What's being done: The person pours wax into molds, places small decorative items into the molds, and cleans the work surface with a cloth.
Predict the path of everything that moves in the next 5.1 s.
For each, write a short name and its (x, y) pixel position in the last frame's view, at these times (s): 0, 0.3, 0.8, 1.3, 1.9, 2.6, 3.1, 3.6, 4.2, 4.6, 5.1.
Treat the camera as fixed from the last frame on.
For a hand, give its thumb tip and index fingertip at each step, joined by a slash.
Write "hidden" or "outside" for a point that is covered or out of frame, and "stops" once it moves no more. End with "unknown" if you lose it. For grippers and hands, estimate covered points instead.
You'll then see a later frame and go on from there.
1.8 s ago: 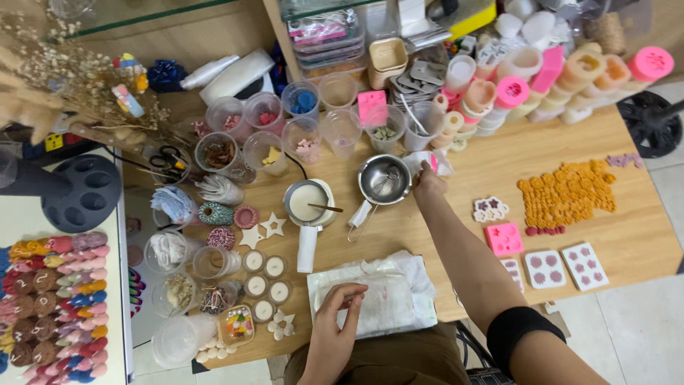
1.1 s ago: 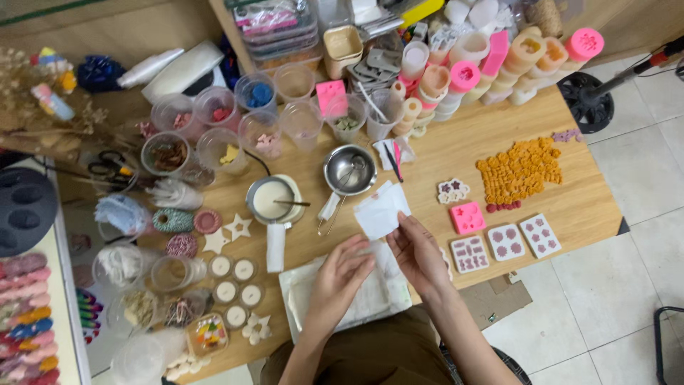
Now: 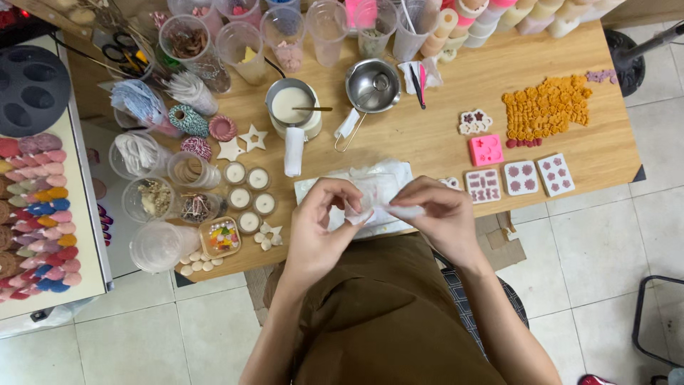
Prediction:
white tissue: (381, 213) (399, 257) (433, 202) (435, 213) (401, 237) (347, 215) (347, 214) (363, 234) (358, 225) (354, 226) (360, 215)
left hand: (367, 215)/(356, 197) (360, 267)/(363, 274) (392, 230)/(390, 212) (371, 213)/(366, 212) (369, 230)/(372, 246) (332, 213)/(343, 193) (336, 212)/(353, 196) (358, 227)/(372, 228) (365, 223)/(362, 208) (361, 222)/(361, 214) (354, 214)/(350, 203)
right hand: (399, 215)/(399, 208) (426, 245)/(438, 244) (435, 210)/(448, 204) (440, 215)/(457, 222) (402, 235)/(416, 234) (624, 214)/(678, 219) (472, 235)/(495, 191) (380, 233)/(372, 210) (375, 227)/(369, 217) (375, 223)/(383, 231) (387, 215)/(394, 225)

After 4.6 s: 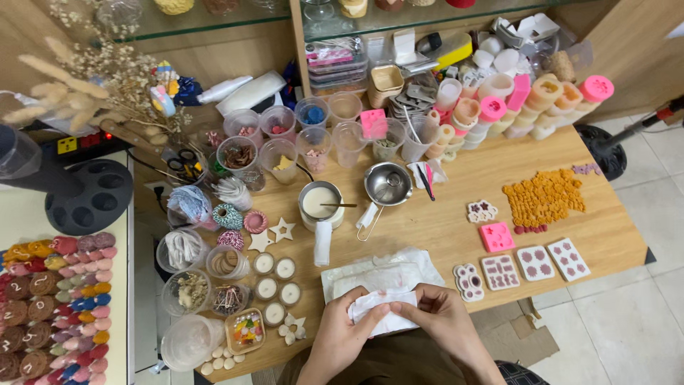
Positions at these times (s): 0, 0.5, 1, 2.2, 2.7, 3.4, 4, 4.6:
white tissue: (384, 310) (385, 299) (403, 292) (385, 301) (385, 297) (443, 276) (471, 156) (471, 156)
left hand: (386, 308)/(384, 300) (378, 300)/(372, 290) (381, 302)/(386, 287) (376, 302)/(380, 293) (370, 299)/(367, 305) (368, 358)/(360, 339) (365, 338)/(358, 321) (374, 333)/(364, 315)
right hand: (398, 308)/(407, 315) (408, 299)/(416, 309) (425, 289)/(424, 293) (396, 304)/(397, 307) (405, 302)/(412, 313) (466, 267)/(464, 274) (447, 230)/(443, 231) (442, 245)/(438, 246)

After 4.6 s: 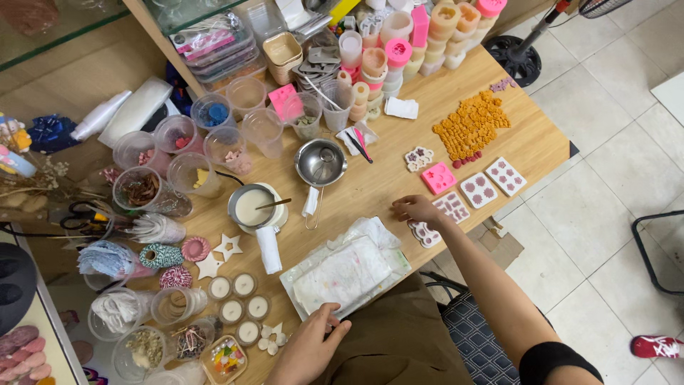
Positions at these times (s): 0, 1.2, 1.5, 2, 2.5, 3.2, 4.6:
pink tweezers: (360, 140) (360, 140) (360, 140) (360, 140) (360, 140) (361, 141) (369, 268)
left hand: (348, 323)/(336, 307) (351, 331)/(343, 307) (361, 335)/(349, 313) (360, 331)/(349, 307) (362, 318)/(347, 300) (365, 307)/(345, 291) (368, 299)/(370, 289)
right hand: (397, 205)/(394, 206) (616, 297)/(633, 311) (509, 276)/(501, 267) (473, 283)/(463, 277) (477, 281)/(468, 277) (367, 158)/(370, 158) (386, 294)/(385, 297)

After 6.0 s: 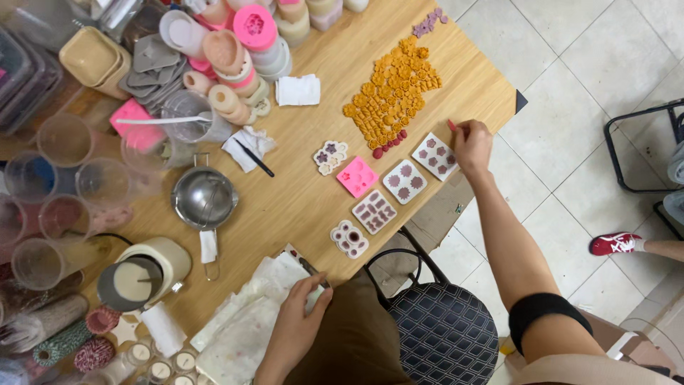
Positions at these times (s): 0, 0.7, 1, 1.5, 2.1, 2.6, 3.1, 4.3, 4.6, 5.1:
pink tweezers: (453, 127) (444, 121) (435, 124) (442, 120) (284, 170) (111, 297) (86, 273) (85, 224) (92, 222) (91, 216)
left hand: (329, 292)/(324, 277) (341, 290)/(336, 275) (343, 292)/(336, 276) (331, 300)/(326, 283) (299, 321)/(295, 303) outside/(216, 366) outside/(192, 370) (153, 383)/(156, 360) (107, 265)/(35, 253) (146, 195)/(76, 176)
right hand: (460, 128)/(461, 127) (445, 125)/(446, 125) (440, 128)/(441, 127) (446, 126)/(444, 128) (314, 163)/(310, 164) (164, 266)/(153, 260) (128, 250)/(118, 239) (129, 206)/(117, 199) (134, 207)/(121, 201) (132, 199)/(119, 197)

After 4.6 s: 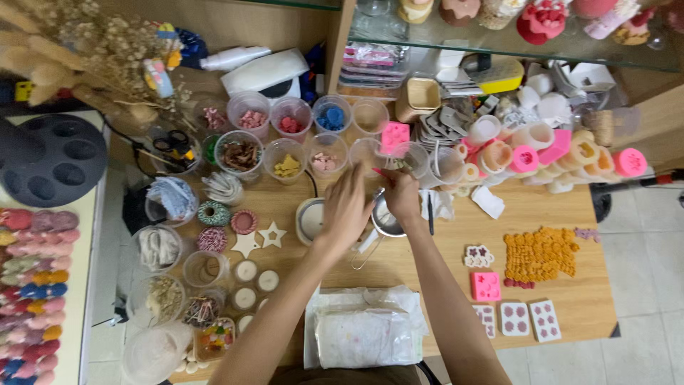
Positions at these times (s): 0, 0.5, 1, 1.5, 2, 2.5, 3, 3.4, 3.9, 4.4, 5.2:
pink tweezers: (379, 171) (385, 169) (415, 189) (438, 216) (439, 283) (441, 268) (436, 284) (433, 283) (449, 218) stops
left hand: (374, 203)/(361, 163) (372, 175)/(358, 132) (380, 175)/(366, 128) (391, 223)/(379, 188) (370, 349)/(369, 324) (372, 367)/(370, 336) (343, 356)/(342, 324) (357, 368)/(346, 335) (363, 372)/(352, 341) (363, 371)/(351, 341) (371, 376)/(352, 349)
right hand: (385, 180)/(381, 170) (391, 175)/(385, 167) (417, 192)/(412, 182) (444, 225)/(435, 217) (446, 289)/(438, 280) (443, 274)/(437, 263) (438, 289)/(432, 278) (435, 293)/(431, 280) (447, 244)/(452, 237) (430, 251)/(437, 247) (440, 232)/(441, 233)

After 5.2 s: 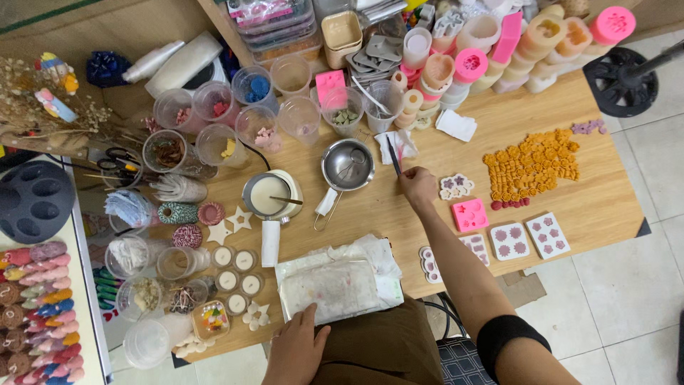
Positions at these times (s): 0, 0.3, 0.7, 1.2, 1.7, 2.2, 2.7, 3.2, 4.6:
white tissue: (455, 125) (455, 125) (455, 125) (455, 125) (455, 125) (445, 118) (434, 134) (364, 253) (342, 335)
left hand: (326, 328)/(310, 307) (336, 325)/(321, 305) (343, 325)/(325, 303) (349, 331)/(329, 310) (351, 332)/(330, 313) (353, 327)/(333, 304) (362, 309)/(346, 290) (355, 245)/(343, 227) (345, 320)/(343, 307)
right hand: (402, 175)/(405, 175) (407, 169)/(408, 172) (410, 170)/(415, 170) (406, 166)/(409, 166) (425, 145)/(427, 145) (438, 133)/(440, 122) (442, 128)/(439, 131) (372, 234)/(368, 235) (362, 304)/(362, 302)

